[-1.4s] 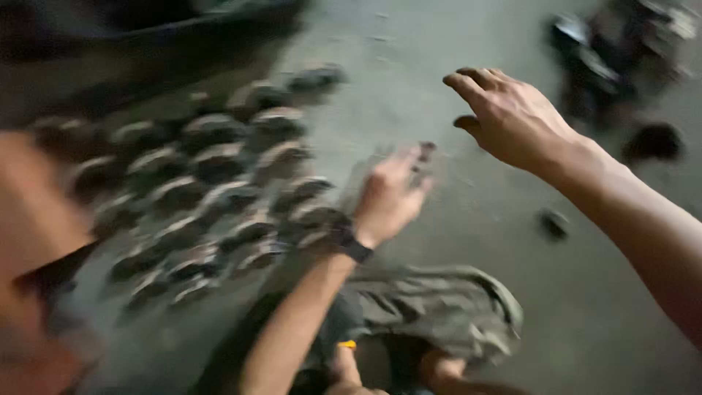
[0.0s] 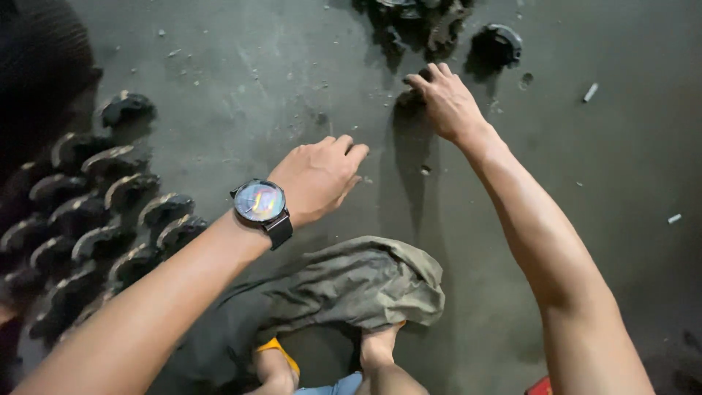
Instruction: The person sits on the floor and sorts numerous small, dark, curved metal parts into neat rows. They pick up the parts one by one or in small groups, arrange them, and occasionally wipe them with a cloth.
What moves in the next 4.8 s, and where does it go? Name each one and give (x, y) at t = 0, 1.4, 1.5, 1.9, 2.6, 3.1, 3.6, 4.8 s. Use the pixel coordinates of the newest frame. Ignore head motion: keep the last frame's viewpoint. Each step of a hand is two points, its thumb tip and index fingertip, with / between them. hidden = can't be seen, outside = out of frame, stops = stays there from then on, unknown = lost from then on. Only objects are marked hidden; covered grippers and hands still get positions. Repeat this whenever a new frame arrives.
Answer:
dark curved brake shoe: (412, 94) (174, 123) (176, 125) (173, 131) (169, 142) stops
left hand: (354, 179)/(354, 160) (258, 237)/(247, 216) (256, 235)/(245, 216) (254, 240)/(242, 222) (323, 219)/(320, 194) (325, 206)/(323, 180) (274, 156)/(269, 132) (351, 150)/(340, 90)
right hand: (432, 103)/(412, 77) (201, 127)/(181, 117) (207, 128)/(183, 117) (199, 140)/(177, 126) (390, 103)/(386, 81) outside (410, 1)/outside (393, 96)/(419, 44)

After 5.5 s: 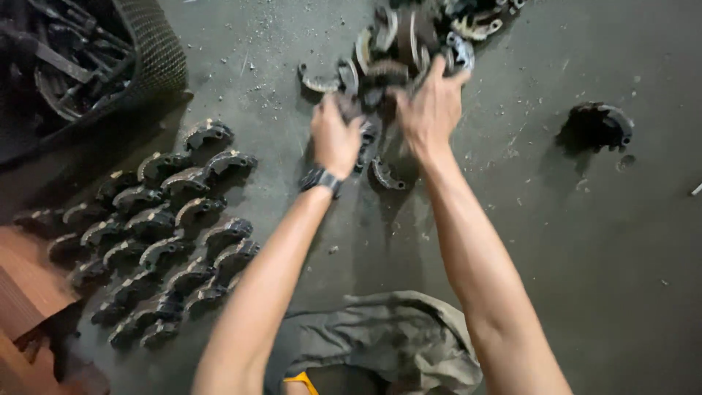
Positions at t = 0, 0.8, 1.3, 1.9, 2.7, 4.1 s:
small curved brake shoe: (386, 176) (386, 176) (396, 200) (379, 219) stops
dark curved brake shoe: hidden (413, 175) (442, 172) (409, 191) (519, 101) (519, 101)
small curved brake shoe: hidden (367, 148) (367, 148) (367, 148) (371, 155) (383, 200)
left hand: (361, 118)/(341, 96) (321, 217)/(323, 193) (382, 208)/(384, 192) (332, 197)/(332, 169) (314, 194)/(317, 150) (318, 183)/(325, 147)
right hand: (396, 90)/(443, 57) (406, 188)/(404, 168) (458, 195)/(472, 179) (419, 205)/(431, 170) (379, 167)/(392, 149) (389, 139)/(399, 119)

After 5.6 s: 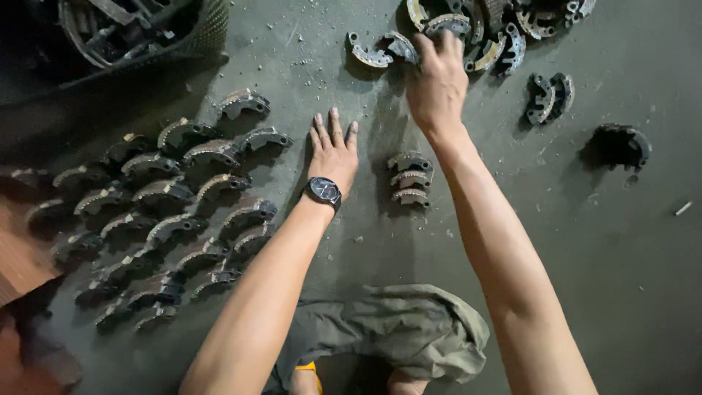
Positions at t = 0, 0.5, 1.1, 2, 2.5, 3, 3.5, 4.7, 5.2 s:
grey curved brake shoe: (403, 46) (408, 144) stops
yellowish curved brake shoe: (417, 13) (417, 13) (389, 6) (451, 196) (449, 205) stops
brownish curved brake shoe: (488, 54) (488, 54) (488, 54) (488, 54) (488, 54) (478, 113) (457, 187) (450, 189) (450, 189)
silvery curved brake shoe: (513, 46) (513, 46) (513, 46) (513, 46) (513, 46) (513, 46) (513, 46) (510, 118) (497, 163)
left hand: (342, 157)/(352, 120) (343, 154)/(353, 120) (341, 156)/(349, 124) (332, 183)/(349, 120) (331, 162)/(348, 120) (333, 161)/(348, 123) (330, 175)/(349, 120) (335, 160)/(351, 120) (333, 167)/(352, 120)
right hand: (414, 62)/(417, 38) (417, 156)/(406, 131) (399, 11)/outside (467, 203)/(460, 187) (494, 90)/(499, 69) (503, 118)/(509, 100) (476, 203)/(478, 175) (508, 125)/(507, 96) (491, 164)/(505, 145)

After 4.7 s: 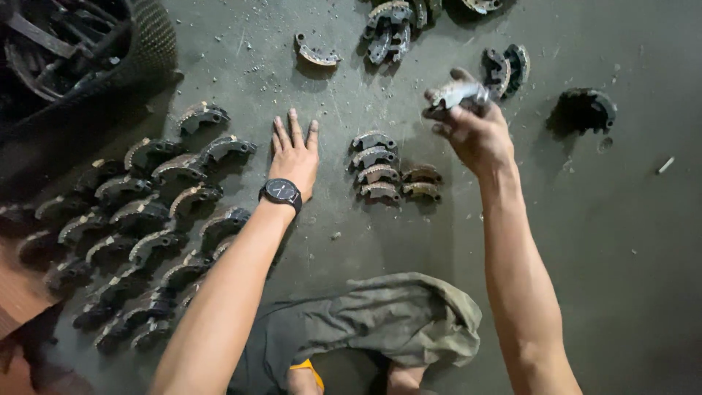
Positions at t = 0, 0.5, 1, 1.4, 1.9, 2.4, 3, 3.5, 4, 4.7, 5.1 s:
silvery curved brake shoe: (457, 97) (458, 142) (422, 155) stops
grey curved brake shoe: (400, 41) (400, 41) (400, 41) (400, 41) (414, 49) (448, 138) (420, 144) stops
silvery curved brake shoe: (389, 13) (389, 13) (389, 13) (389, 13) (389, 13) (389, 13) (389, 13) (389, 13) (373, 35) (352, 16) (352, 16)
right hand: (456, 104)/(454, 75) (453, 145)/(463, 125) (445, 165)/(444, 147) (392, 50)/(417, 29) (442, 52)/(436, 33) (440, 148)/(447, 121) (457, 123)/(453, 111) (431, 150)/(433, 128) (379, 43)/(377, 2) (382, 27)/(389, 10) (440, 6)/outside

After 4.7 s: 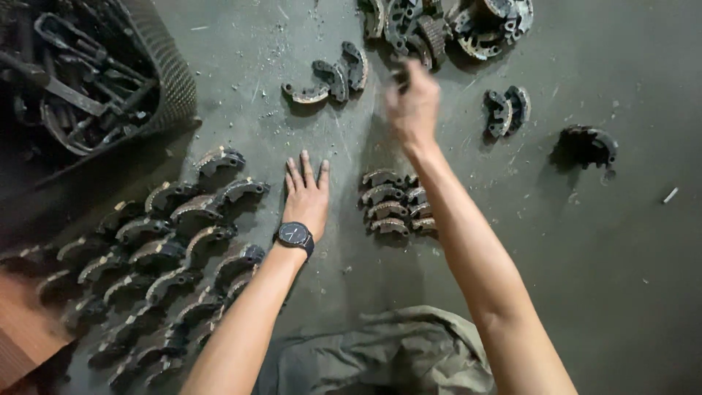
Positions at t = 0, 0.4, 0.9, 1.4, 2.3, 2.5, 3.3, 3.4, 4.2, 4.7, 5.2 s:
small curved brake shoe: hidden (449, 48) (493, 214) (484, 233) stops
small curved brake shoe: hidden hidden hidden hidden outside (578, 15) (489, 204) (487, 212) (485, 219) stops
left hand: (314, 196)/(321, 160) (318, 196)/(325, 162) (321, 208)/(327, 159) (324, 218)/(327, 159) (319, 195)/(328, 159) (319, 195)/(328, 158) (327, 219)/(332, 161) (328, 226)/(332, 162) (319, 199)/(327, 165) (323, 225)/(328, 162) (320, 195)/(327, 162)
right hand: (389, 79)/(395, 65) (442, 59)/(460, 26) (509, 216)/(506, 206) (513, 205)/(510, 190) outside (575, 6)/(581, 15) (505, 207)/(501, 190) (504, 218)/(499, 200) (539, 62)/(539, 78) (507, 205)/(505, 186) (512, 111)/(511, 103)

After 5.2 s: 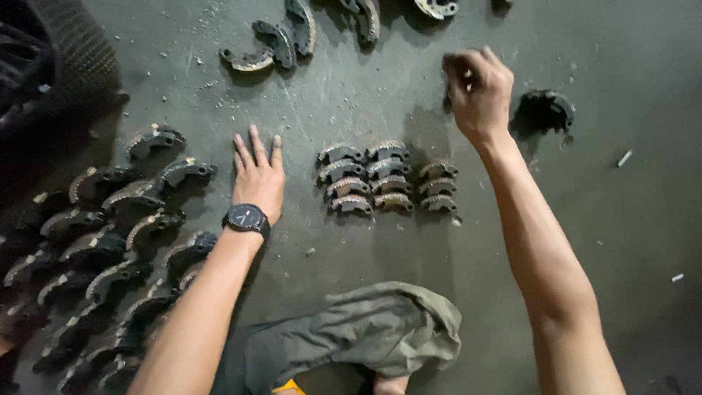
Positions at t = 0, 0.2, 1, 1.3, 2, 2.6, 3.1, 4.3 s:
small curved brake shoe: hidden hidden (434, 12) (445, 114) (439, 152) stops
small curved brake shoe: hidden hidden outside outside outside outside (431, 86) (423, 131)
round clutch shoe assembly: (437, 8) outside outside outside outside (479, 2) stops
right hand: (452, 66)/(450, 57) outside (436, 28)/outside (453, 125)/(444, 104) (469, 22)/(487, 3) outside (433, 91)/(441, 80) unknown

